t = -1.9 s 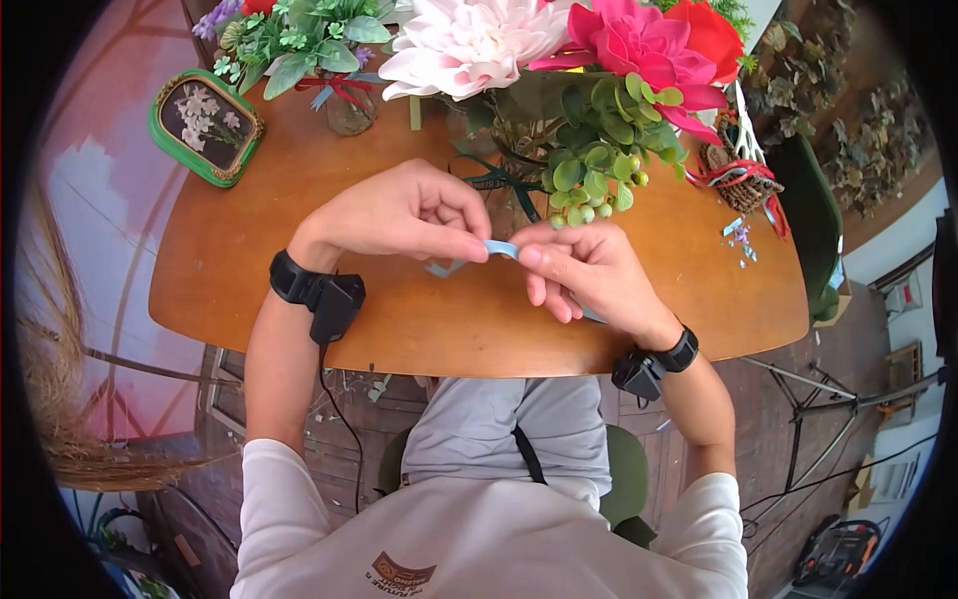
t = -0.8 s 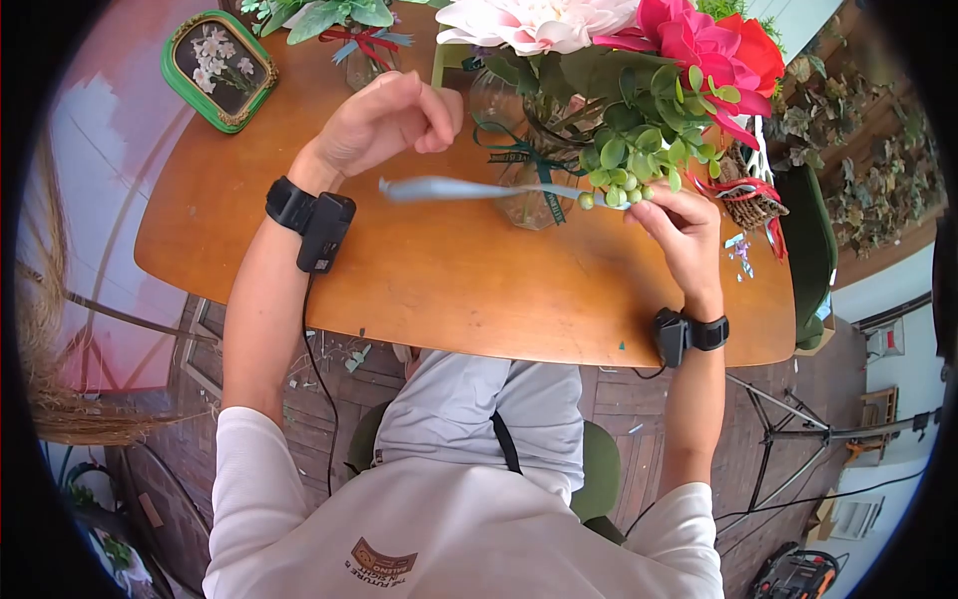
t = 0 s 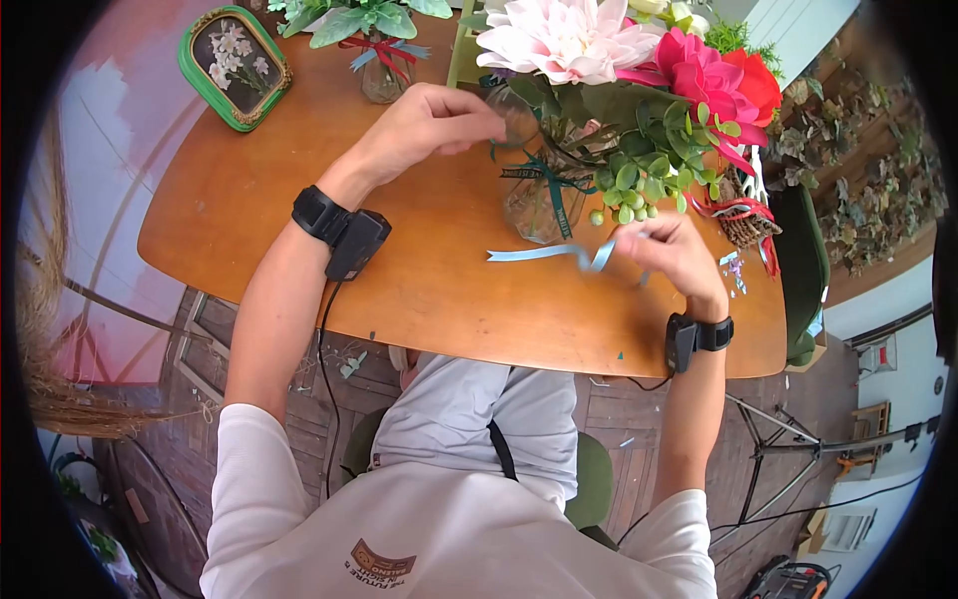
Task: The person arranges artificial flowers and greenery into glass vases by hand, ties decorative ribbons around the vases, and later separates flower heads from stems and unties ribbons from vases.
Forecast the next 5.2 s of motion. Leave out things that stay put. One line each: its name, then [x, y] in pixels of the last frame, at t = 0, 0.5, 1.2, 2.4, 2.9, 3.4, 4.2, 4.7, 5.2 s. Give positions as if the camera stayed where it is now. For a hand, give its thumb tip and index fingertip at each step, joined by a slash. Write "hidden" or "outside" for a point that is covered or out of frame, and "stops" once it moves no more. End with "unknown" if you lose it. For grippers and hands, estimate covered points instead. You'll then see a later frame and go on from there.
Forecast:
light blue ribbon: [602, 256] [546, 234] [525, 177] [526, 121] [533, 130] [456, 172] [459, 175] [521, 140] [651, 224]
left hand: [493, 126]/[502, 135] [526, 228]/[526, 228] [504, 168]/[497, 179] [504, 115]/[510, 113] [521, 121]/[525, 125] [538, 120]/[528, 132] [530, 117]/[520, 107] [510, 151]/[503, 132] [559, 212]/[553, 204]
right hand: [620, 234]/[611, 236] [561, 225]/[537, 222] [578, 221]/[563, 235] [589, 213]/[591, 194] [613, 180]/[617, 156] [603, 169]/[602, 157] [616, 163]/[627, 138] [637, 193]/[625, 193] [631, 206]/[623, 198]

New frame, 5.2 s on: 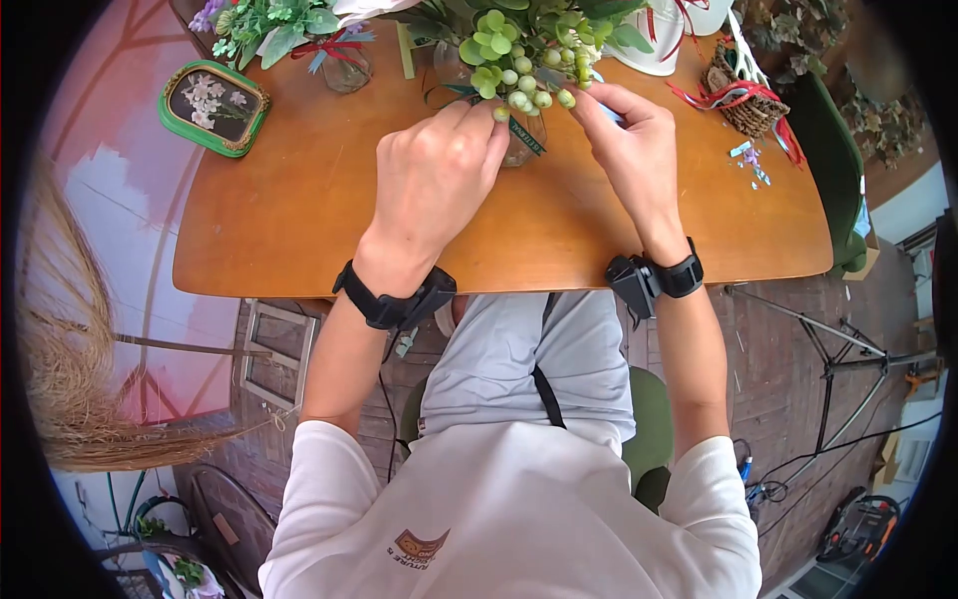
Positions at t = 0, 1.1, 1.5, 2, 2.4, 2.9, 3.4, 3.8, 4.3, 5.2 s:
light blue ribbon: [602, 109] [452, 155] [502, 117] [493, 104] [483, 107] [464, 116] [447, 299] [564, 260] [709, 74] [725, 85]
left hand: [496, 124]/[487, 119] [483, 131]/[486, 126] [460, 110]/[493, 129] [465, 118]/[485, 108] [457, 123]/[466, 102] [446, 105]/[456, 103] [429, 282]/[432, 275] [453, 240]/[461, 241] [472, 202]/[473, 205] [531, 140]/[508, 98]
right hand: [572, 98]/[571, 95] [501, 127]/[509, 129] [486, 143]/[480, 122] [455, 136]/[456, 126] [439, 138]/[438, 125] [464, 147]/[483, 150] [461, 275]/[437, 209] [671, 243]/[659, 246] [752, 51]/[755, 53] [672, 75]/[661, 62]

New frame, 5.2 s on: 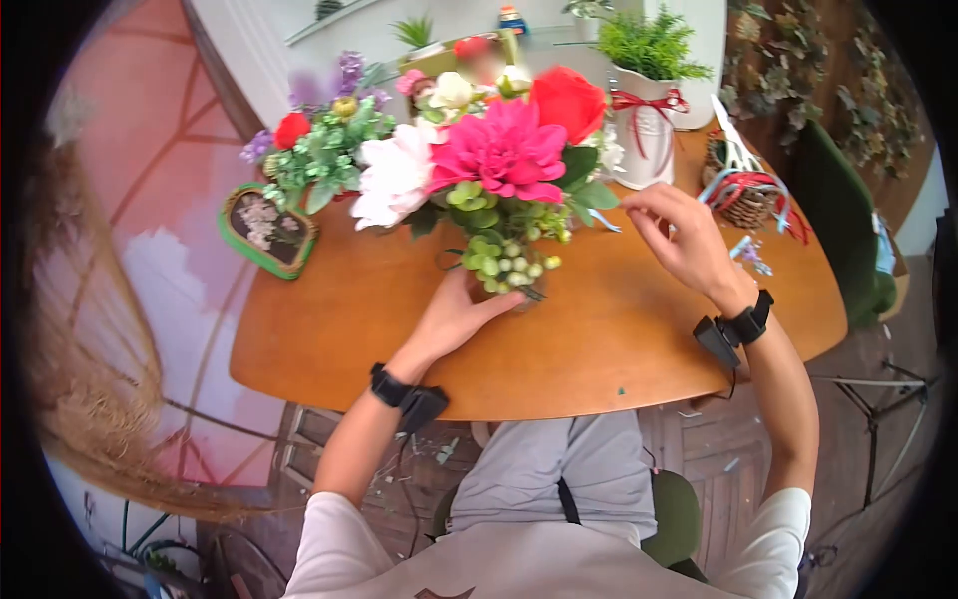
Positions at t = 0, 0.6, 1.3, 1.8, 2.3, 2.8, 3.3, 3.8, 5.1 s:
glass vase with large pink and red flowers and green bow: [509, 267] [431, 307] [299, 296] [273, 297] [279, 282] [290, 267] stops
left hand: [524, 296]/[508, 255] [453, 331]/[438, 314] [311, 299]/[296, 300] [281, 293]/[269, 295] [291, 278]/[275, 278] [303, 264]/[283, 260] [307, 293]/[272, 282] [306, 278]/[283, 266] [285, 302]/[278, 300]
right hand: [643, 213]/[632, 203] [632, 231]/[622, 223] [624, 242]/[616, 236] [621, 248]/[615, 242] [616, 252]/[611, 251] [614, 255]/[608, 254] [613, 257]/[608, 257] stops

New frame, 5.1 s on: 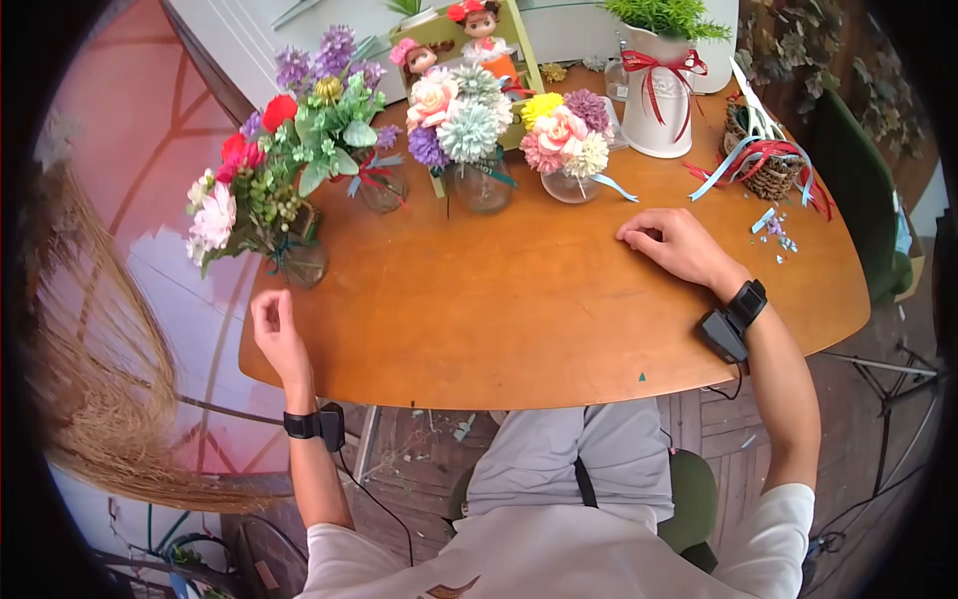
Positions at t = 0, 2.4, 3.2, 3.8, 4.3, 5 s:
round glass vase with pompom flowers: [570, 169] [570, 169] [570, 169] [571, 171] [570, 188] [547, 255]
peach pink rose head: [558, 135] [558, 135] [558, 135] [558, 135] [563, 148] [541, 236]
mauve pompom flower: [587, 112] [587, 112] [587, 112] [587, 112] [589, 125] [568, 196]

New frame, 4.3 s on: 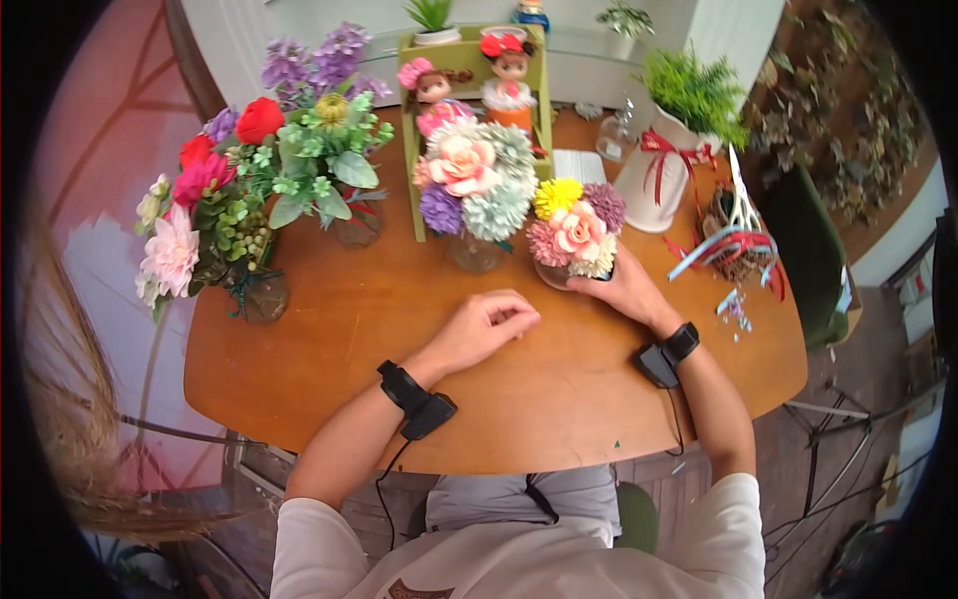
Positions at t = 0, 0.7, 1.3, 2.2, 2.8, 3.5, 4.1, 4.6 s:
round glass vase with pompom flowers: [566, 261] [541, 333] [551, 333] [549, 336] [564, 306] stops
peach pink rose head: [578, 231] [552, 327] [553, 318] [552, 330] [567, 300] [561, 299] [586, 335] [558, 361]
mauve pompom flower: [602, 207] [577, 285] [587, 281] [580, 289] [589, 254] stops
left hand: [531, 320]/[530, 327] [535, 353]/[531, 289] [537, 349]/[531, 283] [551, 370]/[542, 277] [545, 333]/[556, 288] [526, 312]/[529, 290] [549, 348]/[520, 280] [547, 369]/[552, 350]
right hand: [572, 283]/[586, 229] [566, 365]/[547, 283] [569, 354]/[579, 233] [575, 354]/[556, 277] [578, 327]/[569, 264] [584, 306]/[594, 289] [599, 322]/[614, 307] [579, 346]/[575, 330]

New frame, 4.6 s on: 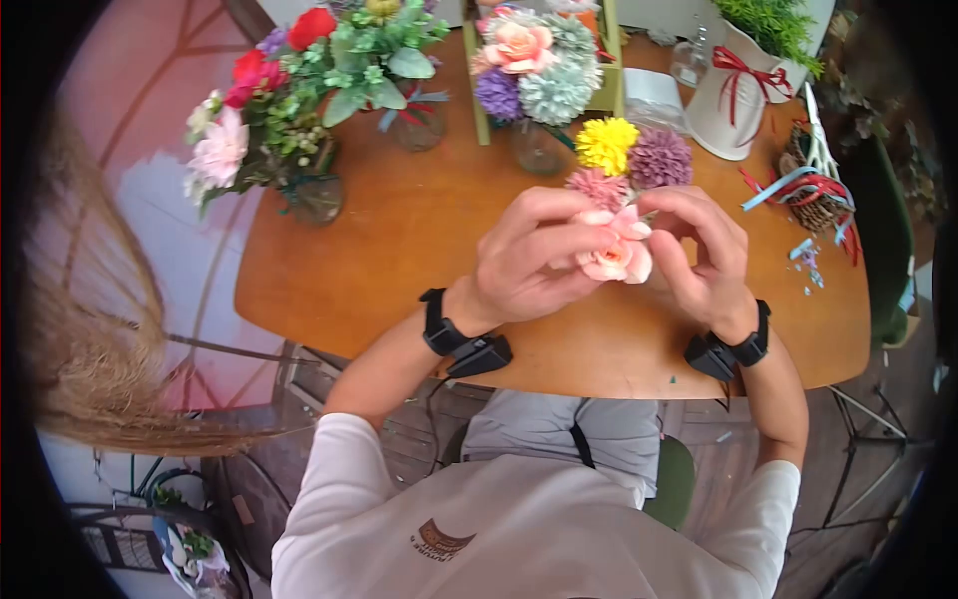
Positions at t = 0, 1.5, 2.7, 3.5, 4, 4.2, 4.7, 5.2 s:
peach pink rose head: [615, 246] [445, 183] stops
mauve pompom flower: [659, 159] [659, 159] [659, 159] [656, 161] [715, 112] [564, 137] [496, 119] [513, 128]
thin white stick: hidden [542, 282] [558, 289] [432, 289] stops
thin white stick: hidden hidden hidden hidden hidden hidden [465, 143] [455, 263]
left hand: [604, 264]/[610, 232] [451, 201]/[449, 166] [532, 292]/[534, 284] [416, 282]/[412, 279] [538, 172]/[543, 156] [541, 194]/[546, 124] [460, 152]/[461, 115] [445, 261]/[437, 250]
right hand: [642, 238]/[638, 214] [578, 294]/[582, 288] [592, 297]/[594, 289] [668, 185]/[680, 158] [730, 132]/[735, 118] [609, 143]/[613, 124] [526, 94]/[533, 86] [547, 106]/[554, 99]

